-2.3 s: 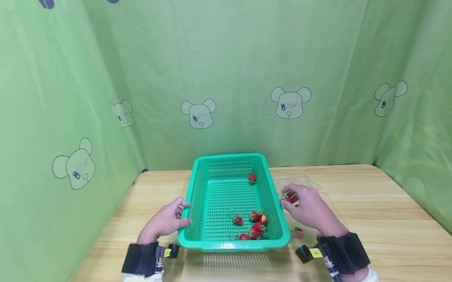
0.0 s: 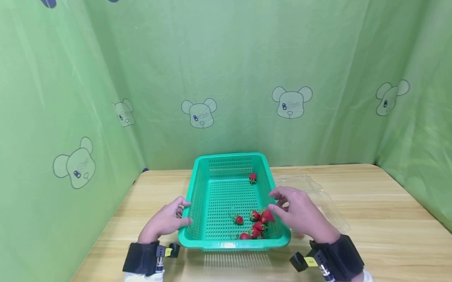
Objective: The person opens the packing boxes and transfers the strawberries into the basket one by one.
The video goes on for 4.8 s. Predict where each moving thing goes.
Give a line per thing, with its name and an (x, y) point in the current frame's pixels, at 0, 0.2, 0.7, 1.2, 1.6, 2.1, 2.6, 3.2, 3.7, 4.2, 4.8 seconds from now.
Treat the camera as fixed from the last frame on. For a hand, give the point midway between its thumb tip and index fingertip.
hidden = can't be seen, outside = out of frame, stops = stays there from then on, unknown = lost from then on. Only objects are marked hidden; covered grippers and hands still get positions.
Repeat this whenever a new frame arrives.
red strawberry: (267, 215) (265, 236) stops
red strawberry: (299, 232) (299, 232) (299, 232) hidden hidden hidden hidden hidden hidden (297, 210) (301, 211)
right hand: (279, 201) (283, 199) (296, 207) (305, 228) (306, 227) (304, 223) (304, 218) (303, 226) (303, 217) (301, 212) (301, 211)

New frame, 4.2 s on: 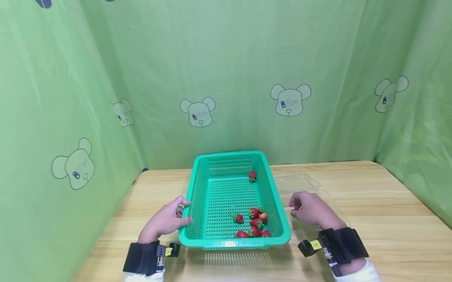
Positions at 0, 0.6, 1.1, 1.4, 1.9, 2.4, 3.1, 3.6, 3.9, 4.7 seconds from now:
red strawberry: (297, 208) (301, 209) (303, 209) (305, 210) (301, 201) (292, 197) (269, 203) hidden hidden hidden
red strawberry: hidden hidden hidden hidden (323, 227) (323, 227) (323, 227) (323, 227) (323, 227) (313, 225)
right hand: (301, 210) (301, 208) (316, 214) (314, 214) (306, 202) (297, 198) (279, 199) (322, 195) (322, 214) (318, 221)

